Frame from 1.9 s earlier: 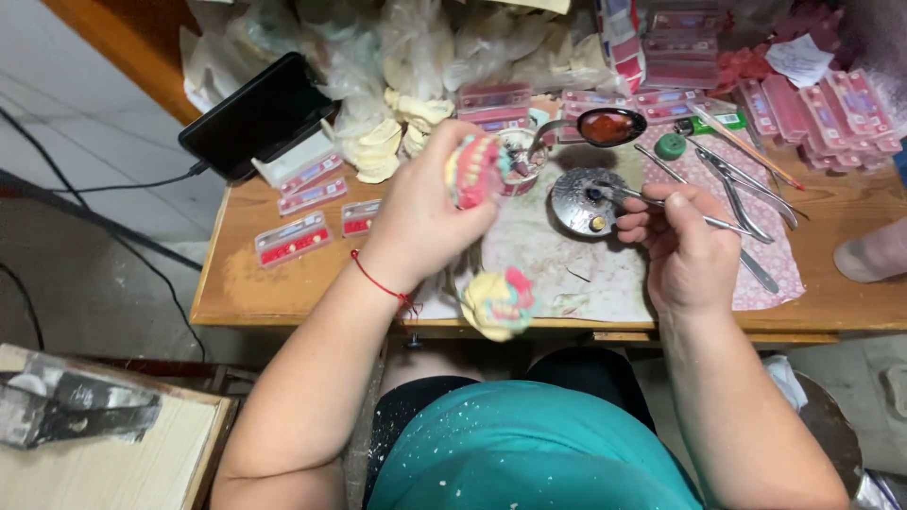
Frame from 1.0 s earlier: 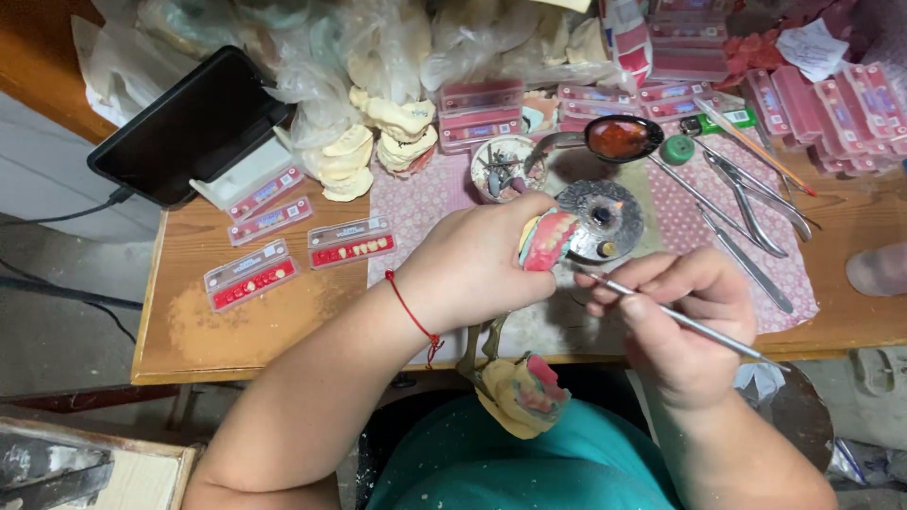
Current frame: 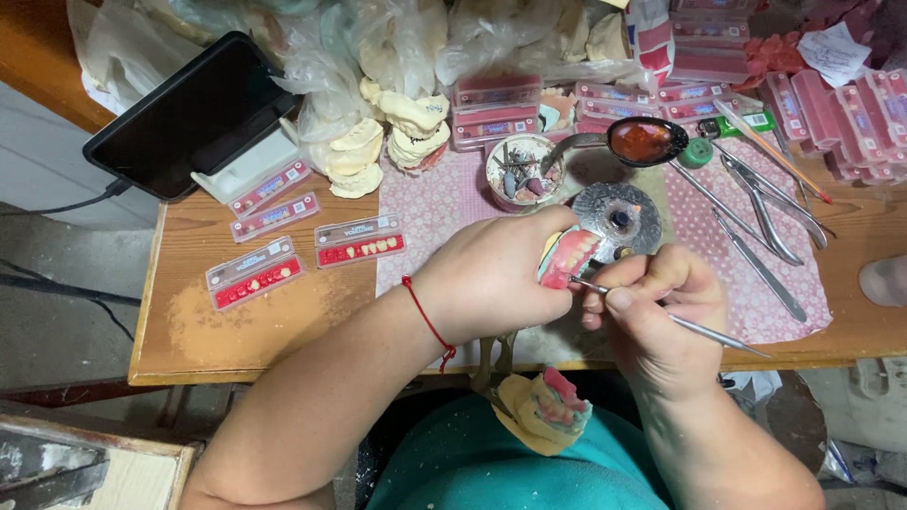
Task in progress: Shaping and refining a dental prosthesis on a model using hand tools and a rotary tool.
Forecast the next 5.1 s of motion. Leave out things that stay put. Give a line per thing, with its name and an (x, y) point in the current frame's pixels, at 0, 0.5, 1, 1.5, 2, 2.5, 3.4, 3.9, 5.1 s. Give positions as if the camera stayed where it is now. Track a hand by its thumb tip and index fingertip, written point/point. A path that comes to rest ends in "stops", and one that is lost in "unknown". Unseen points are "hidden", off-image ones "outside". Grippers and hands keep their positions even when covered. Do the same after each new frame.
dental articulator with wax denture models: (568, 258) (567, 258) (563, 258) (558, 262) (561, 254) (563, 259) (552, 263) (522, 210) (519, 205)
metal wax carving tool: (669, 316) (640, 348) (636, 350) (615, 310) (605, 313) (608, 325) (723, 169) (782, 157) (686, 249)
left hand: (567, 296)/(572, 252) (566, 300)/(572, 252) (555, 296)/(578, 238) (565, 308)/(559, 256) (563, 311)/(549, 262) (555, 316)/(553, 258) (549, 335)/(560, 233) (532, 252)/(553, 171) (440, 313)/(414, 251)
right hand: (615, 299)/(642, 307) (588, 316)/(619, 332) (581, 320)/(614, 328) (565, 294)/(590, 307) (558, 289)/(601, 312) (563, 300)/(618, 333) (680, 132)/(735, 124) (722, 131)/(805, 107) (633, 279)/(631, 280)

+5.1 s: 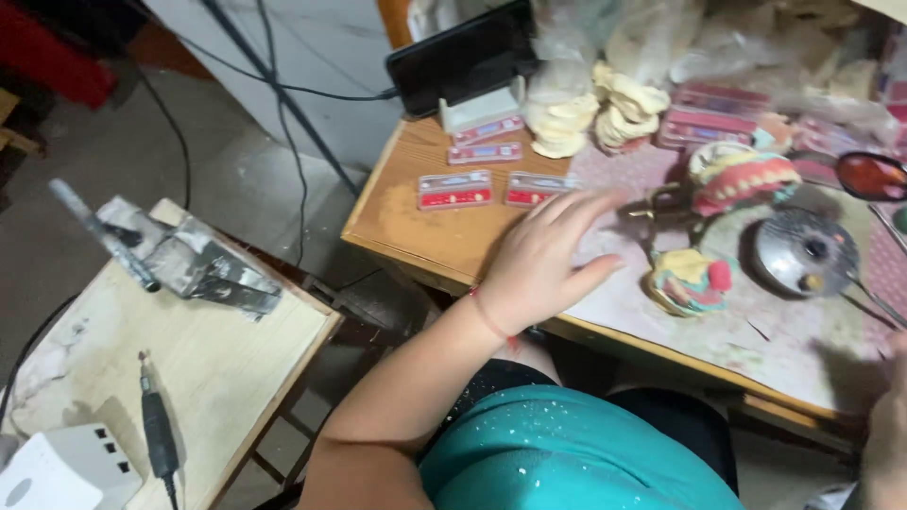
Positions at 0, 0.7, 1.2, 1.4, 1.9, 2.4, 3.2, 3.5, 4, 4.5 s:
small pink plastic case of denture teeth: (485, 153) (493, 150) (468, 244) (474, 247) (482, 247) (480, 244) (493, 244) stops
single artificial tooth: hidden hidden hidden hidden hidden hidden hidden hidden (476, 263) (456, 233)
left hand: (617, 261)/(622, 198) (465, 166)/(461, 154) (448, 258)/(459, 235) (465, 263)/(469, 237) (470, 267)/(472, 232) (477, 267)/(479, 237) (482, 255)/(484, 247) (476, 246)/(482, 241) (474, 271)/(474, 260) (453, 234)/(451, 224)
right hand: (800, 321)/(795, 321) (531, 249)/(520, 234) (500, 264)/(491, 225) (497, 252)/(494, 238) (513, 229)/(513, 232) (503, 267)/(490, 250) (518, 287)/(497, 253) (519, 290)/(499, 253) (518, 287)/(498, 253) (516, 283)/(502, 248)

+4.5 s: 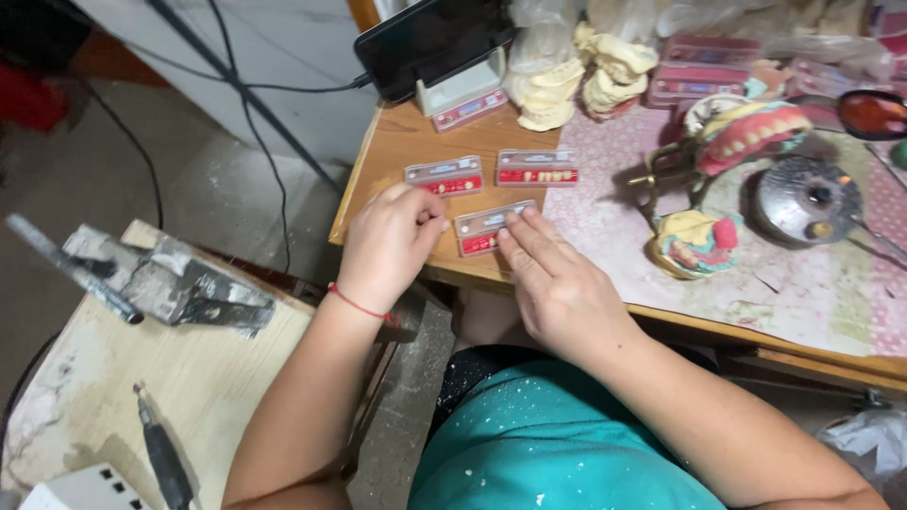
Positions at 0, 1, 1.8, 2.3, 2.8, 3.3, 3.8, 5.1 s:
small pink plastic case of denture teeth: (490, 229) (493, 236) (479, 127) (471, 137) stops
black rotary handpiece with pink bur: (163, 460) (163, 460) (163, 460) (163, 460) (163, 460) (163, 460) (129, 441) (298, 428)
left hand: (443, 224)/(440, 214) (481, 249)/(483, 234) (458, 142)/(453, 140) (442, 214)/(441, 216) (510, 271)/(508, 272) (490, 411)/(487, 404) (209, 411)/(211, 411) (167, 476)/(175, 474)
right hand: (517, 268)/(498, 234) (522, 237)/(518, 230) (546, 242)/(532, 214) (540, 249)/(529, 237) (539, 269)/(527, 267) (481, 388)/(484, 403) (405, 403)/(402, 399) (299, 352)/(315, 386)

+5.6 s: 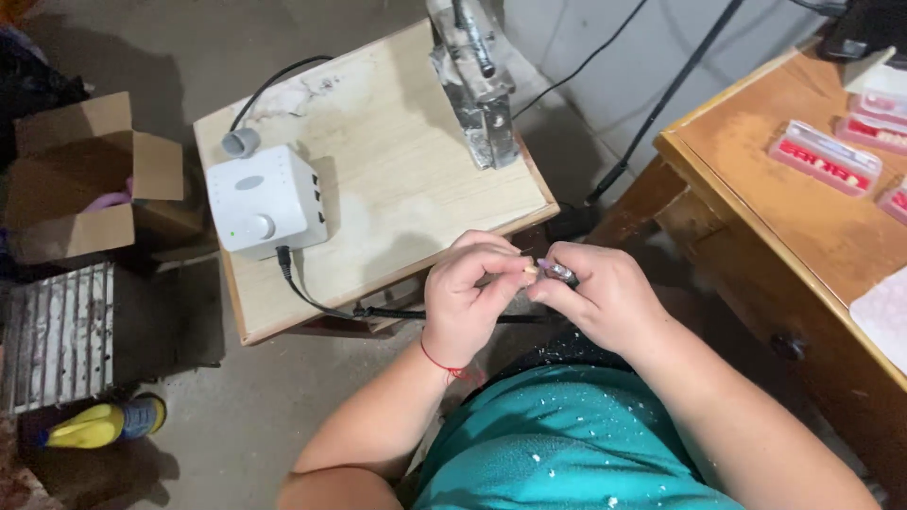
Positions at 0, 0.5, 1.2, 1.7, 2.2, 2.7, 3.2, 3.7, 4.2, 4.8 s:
single artificial tooth: (530, 269) (551, 276) (553, 270) (555, 271) (556, 275) stops
black rotary handpiece with pink bur: (563, 273) (579, 278) stops
left hand: (530, 269)/(527, 265) (555, 272)/(551, 271) stops
right hand: (527, 284)/(557, 286) (541, 292)/(571, 290) (542, 292)/(571, 285) (548, 294)/(572, 284) (550, 287)/(573, 281) (552, 293)/(575, 293) (552, 290)/(577, 290) (552, 287)/(575, 287) (552, 294)/(578, 286) (551, 286)/(578, 284)

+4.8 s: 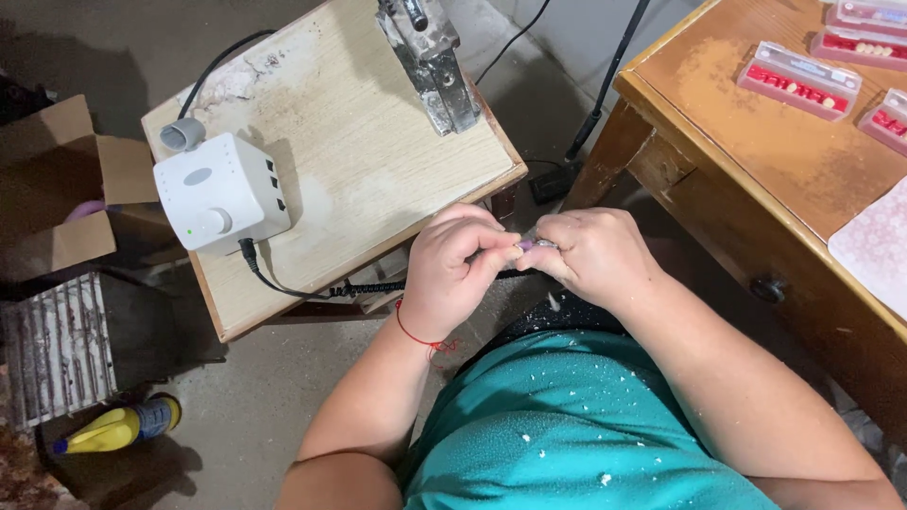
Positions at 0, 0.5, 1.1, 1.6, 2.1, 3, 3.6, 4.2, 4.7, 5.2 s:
black rotary handpiece with pink bur: (543, 245) (545, 242) (550, 246) (547, 248) (547, 246) (551, 251) (550, 249) (581, 233) (570, 232) (566, 214)
left hand: (517, 243)/(514, 239) (521, 243)/(517, 238) (523, 243)/(519, 241) (521, 242)/(519, 240) (519, 243)/(516, 239) (519, 250)/(518, 246) (526, 248)/(521, 245) (524, 243)/(522, 231) (526, 252)/(531, 240) (490, 248)/(491, 240)
right hand: (516, 253)/(546, 248) (518, 249)/(542, 252) (520, 256)/(544, 258) (518, 254)/(542, 258) (519, 253)/(543, 250) (516, 271)/(548, 246) (524, 266)/(548, 250) (533, 239)/(536, 251) (530, 253)/(533, 258) (545, 231)/(538, 220)

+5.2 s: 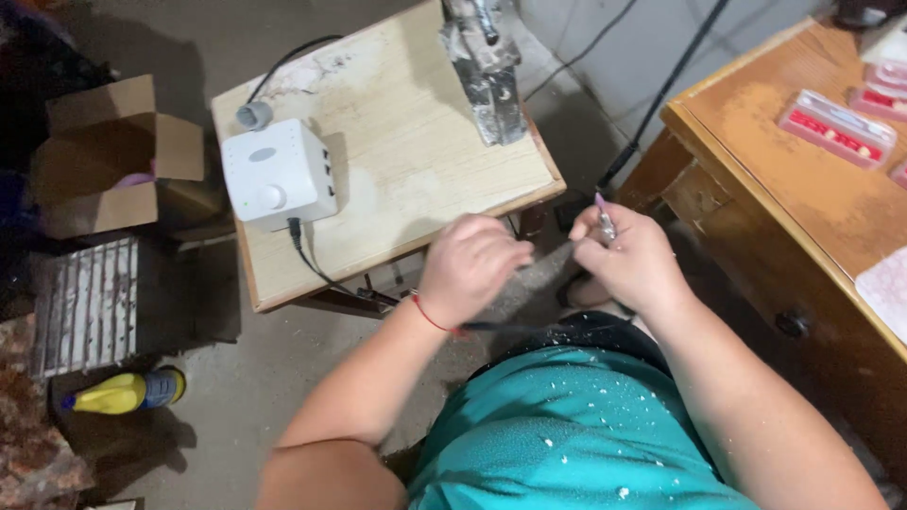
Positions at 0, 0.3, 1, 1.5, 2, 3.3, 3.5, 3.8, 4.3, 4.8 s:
black rotary handpiece with pink bur: (607, 228) (591, 230) (531, 203) (376, 158) (427, 216) hidden hidden hidden hidden hidden
left hand: (530, 252)/(531, 245) (352, 198)/(353, 200) (537, 336)/(539, 320) (406, 196)/(404, 191) (564, 192)/(559, 178) outside outside outside outside outside
right hand: (578, 247)/(573, 236) (559, 246)/(591, 245) (478, 228)/(490, 202) (576, 307)/(545, 211) outside outside outside outside outside outside

